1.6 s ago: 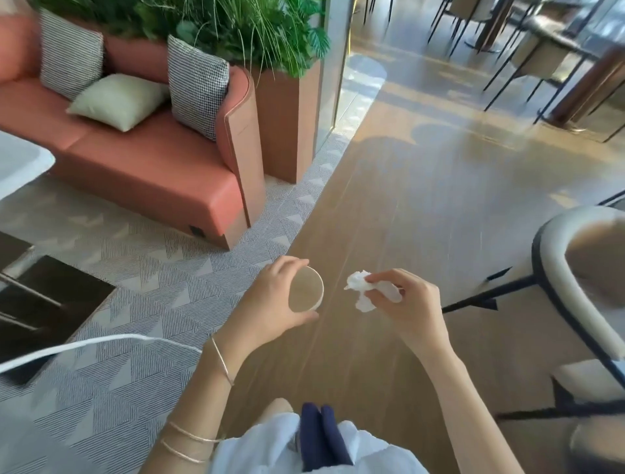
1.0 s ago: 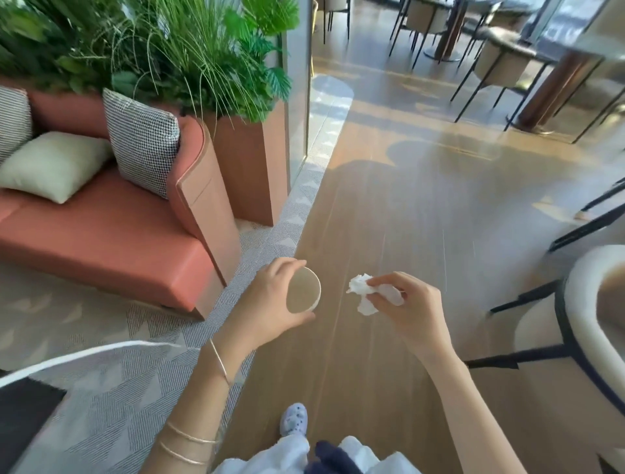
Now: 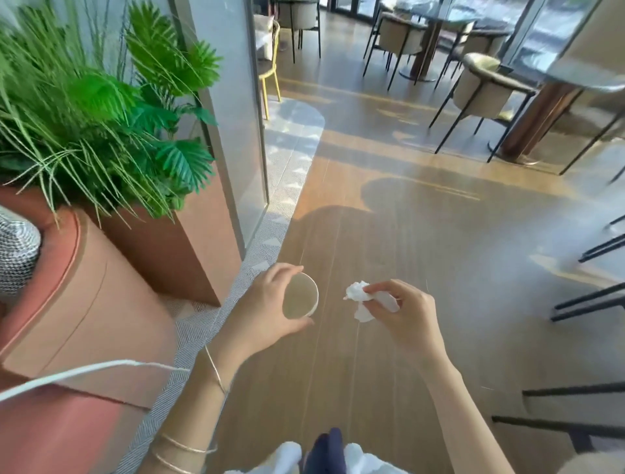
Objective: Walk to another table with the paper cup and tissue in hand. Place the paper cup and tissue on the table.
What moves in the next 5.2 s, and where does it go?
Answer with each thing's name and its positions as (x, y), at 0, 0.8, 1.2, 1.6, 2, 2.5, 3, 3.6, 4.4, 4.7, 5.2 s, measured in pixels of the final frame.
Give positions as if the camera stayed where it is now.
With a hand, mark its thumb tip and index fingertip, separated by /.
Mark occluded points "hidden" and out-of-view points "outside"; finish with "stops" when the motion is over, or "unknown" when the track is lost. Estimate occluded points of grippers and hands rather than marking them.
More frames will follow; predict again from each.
red paper cup: (299, 296) (318, 136) (327, 112) (342, 79) (334, 72) (317, 42) (306, 31) (277, 27) (229, 16) (215, 12) (207, 23)
crumpled white tissue: (367, 299) (357, 139) (359, 112) (371, 73) (359, 68) (338, 40) (325, 26) (295, 21) (246, 17) (231, 18) (218, 37)
left hand: (317, 319)/(305, 264) (328, 148)/(321, 122) (337, 120)/(328, 100) (352, 85)/(341, 69) (342, 77)/(333, 64) (324, 46)/(316, 34) (313, 34)/(304, 24) (285, 29)/(273, 22) (236, 18)/(223, 12) (221, 14)/(209, 8) (213, 24)/(200, 20)
right hand: (366, 304)/(363, 294) (358, 142)/(355, 135) (360, 115)/(358, 108) (371, 76)/(369, 70) (359, 71)/(357, 66) (337, 44)/(337, 38) (324, 28)/(322, 24) (294, 23)/(292, 20) (245, 19)/(242, 16) (231, 20)/(228, 18) (219, 38)/(216, 38)

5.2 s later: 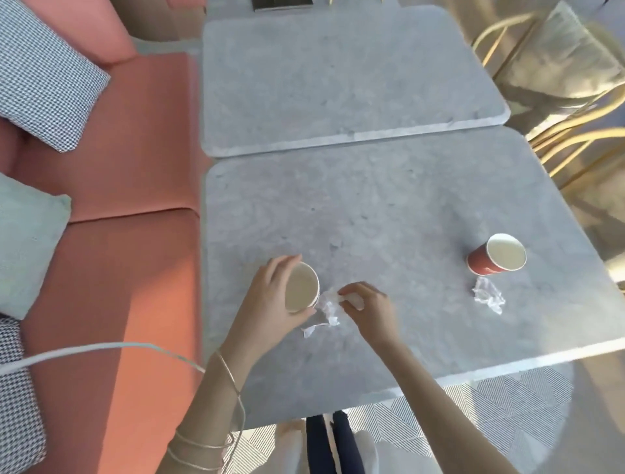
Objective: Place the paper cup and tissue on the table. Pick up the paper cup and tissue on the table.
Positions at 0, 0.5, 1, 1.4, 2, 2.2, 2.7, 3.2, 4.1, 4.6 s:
red paper cup: (300, 287) (295, 298) (325, 297) (432, 288) (492, 276) (492, 274) (547, 229) (520, 258) outside hidden
crumpled white tissue: (350, 300) (326, 313) (375, 332) (504, 306) (489, 296) (488, 302) (510, 298) (573, 287) outside hidden
left hand: (315, 307)/(300, 256) (302, 318)/(297, 271) (328, 315)/(333, 270) (434, 310)/(438, 262) (499, 296)/(495, 250) (498, 293)/(496, 248) (553, 253)/(563, 201) (522, 276)/(532, 237) outside unknown
right hand: (344, 305)/(341, 296) (315, 324)/(314, 305) (372, 336)/(368, 323) (491, 312)/(490, 297) (487, 294)/(481, 285) (483, 308)/(482, 295) (511, 307)/(506, 292) (565, 293)/(569, 275) outside unknown

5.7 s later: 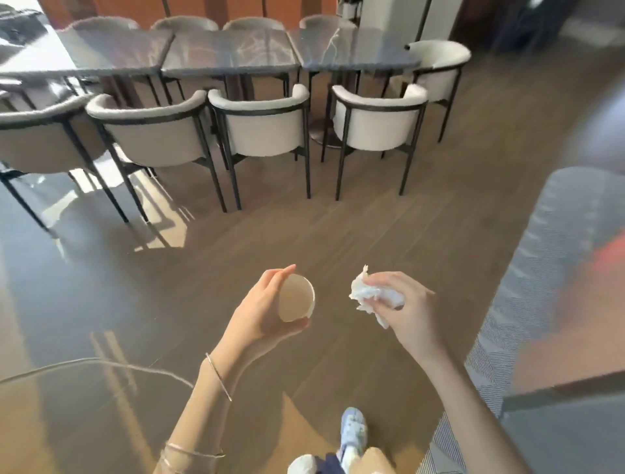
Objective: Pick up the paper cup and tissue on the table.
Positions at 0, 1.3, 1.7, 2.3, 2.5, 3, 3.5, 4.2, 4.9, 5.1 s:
red paper cup: (295, 299) (433, 85) (457, 81) (499, 58) (503, 51) (513, 31) (523, 20) (524, 9) (527, 4) outside
crumpled white tissue: (374, 295) (465, 90) (487, 87) (529, 56) (529, 48) (536, 29) (544, 20) (541, 7) (543, 3) outside
left hand: (313, 320)/(298, 263) (437, 95)/(439, 75) (462, 90)/(463, 73) (503, 65)/(504, 49) (506, 58)/(508, 43) (516, 37)/(517, 24) (527, 26)/(526, 14) (527, 12)/(526, 4) (531, 7)/(529, 0) (533, 2)/outside
right hand: (367, 300)/(362, 282) (462, 95)/(462, 83) (483, 91)/(485, 83) (527, 59)/(527, 50) (526, 51)/(527, 44) (534, 31)/(534, 25) (543, 23)/(542, 18) (540, 9)/(540, 5) (542, 5)/(542, 1) outside

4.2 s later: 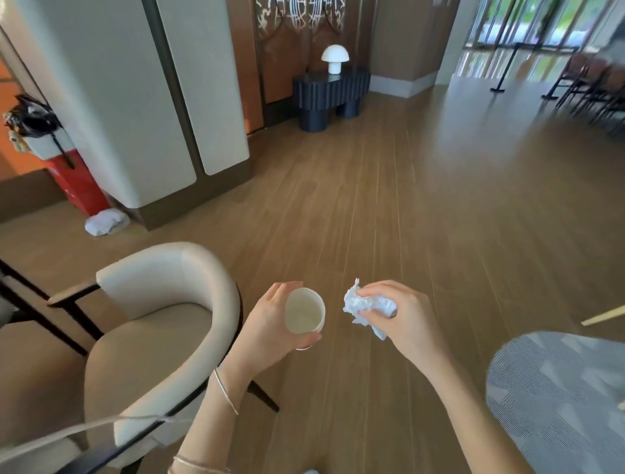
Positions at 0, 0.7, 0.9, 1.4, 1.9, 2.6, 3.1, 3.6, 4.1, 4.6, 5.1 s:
red paper cup: (304, 314) (319, 186) (322, 159) (312, 134) (301, 109) (306, 88) (298, 74) (298, 68) (304, 59) (304, 51) (309, 52)
crumpled white tissue: (367, 307) (354, 178) (354, 152) (334, 129) (319, 109) (320, 83) (309, 71) (309, 66) (313, 56) (312, 51) (317, 50)
left hand: (323, 337)/(305, 281) (329, 196)/(320, 173) (331, 168)/(321, 149) (319, 140)/(311, 125) (306, 114)/(301, 103) (310, 92)/(306, 84) (301, 77)/(298, 70) (301, 71)/(298, 65) (306, 62)/(303, 56) (307, 54)/(304, 48) (311, 54)/(309, 49)
right hand: (366, 311)/(357, 296) (353, 183)/(348, 175) (352, 157)/(348, 149) (333, 133)/(331, 127) (318, 113)/(316, 108) (320, 86)/(318, 82) (309, 74)/(308, 70) (308, 69)/(308, 66) (313, 59)/(312, 56) (312, 53)/(311, 51) (316, 51)/(316, 50)

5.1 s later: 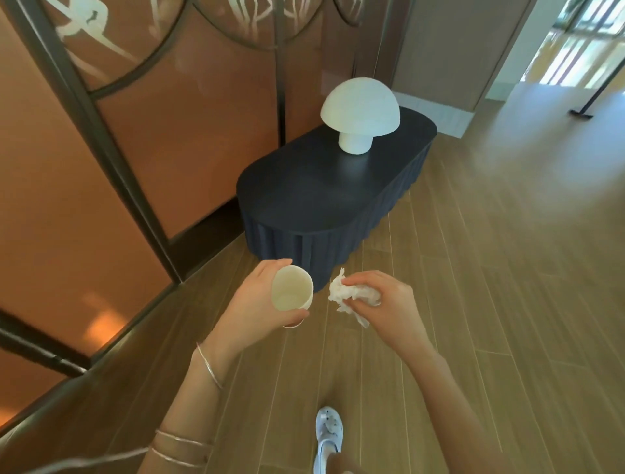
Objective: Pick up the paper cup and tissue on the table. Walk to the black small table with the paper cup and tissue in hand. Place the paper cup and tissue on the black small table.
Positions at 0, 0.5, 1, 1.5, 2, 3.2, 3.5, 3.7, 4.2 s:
red paper cup: (292, 291) (310, 202) (300, 169) (300, 196) (304, 205) (299, 202) stops
crumpled white tissue: (352, 295) (354, 179) (330, 149) (323, 185) (321, 200) stops
left hand: (310, 313)/(291, 259) (326, 199)/(311, 167) (309, 160)/(299, 139) (308, 183)/(299, 169) (311, 193)/(302, 178) (317, 159)/(320, 147) (340, 178)/(349, 169) (356, 189)/(367, 185) (376, 296)/(399, 296)
right hand: (345, 299)/(343, 284) (352, 177)/(350, 169) (327, 147)/(327, 140) (321, 183)/(323, 178) (320, 200)/(320, 194) (339, 161)/(343, 147) (362, 181)/(371, 171) (378, 197)/(387, 192) (377, 332)/(399, 327)

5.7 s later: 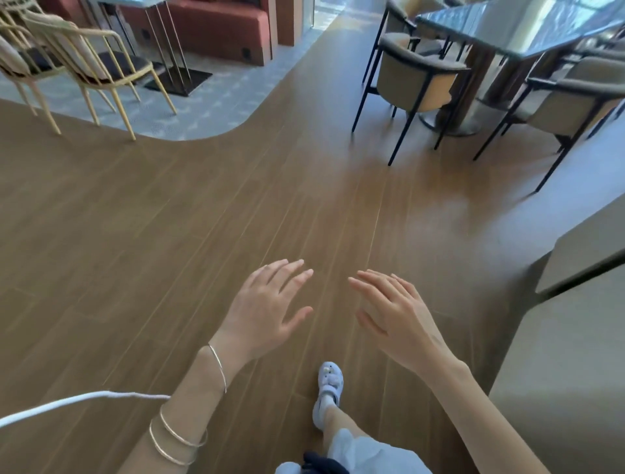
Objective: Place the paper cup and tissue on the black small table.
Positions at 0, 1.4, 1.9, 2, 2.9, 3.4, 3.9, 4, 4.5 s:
left hand: (309, 306)/(307, 269) (335, 81)/(334, 79) (353, 41)/(351, 36) (354, 39)/(352, 34) outside outside outside outside outside
right hand: (359, 311)/(352, 280) (358, 92)/(356, 81) (366, 40)/(364, 35) (367, 34)/(365, 30) outside outside outside outside outside

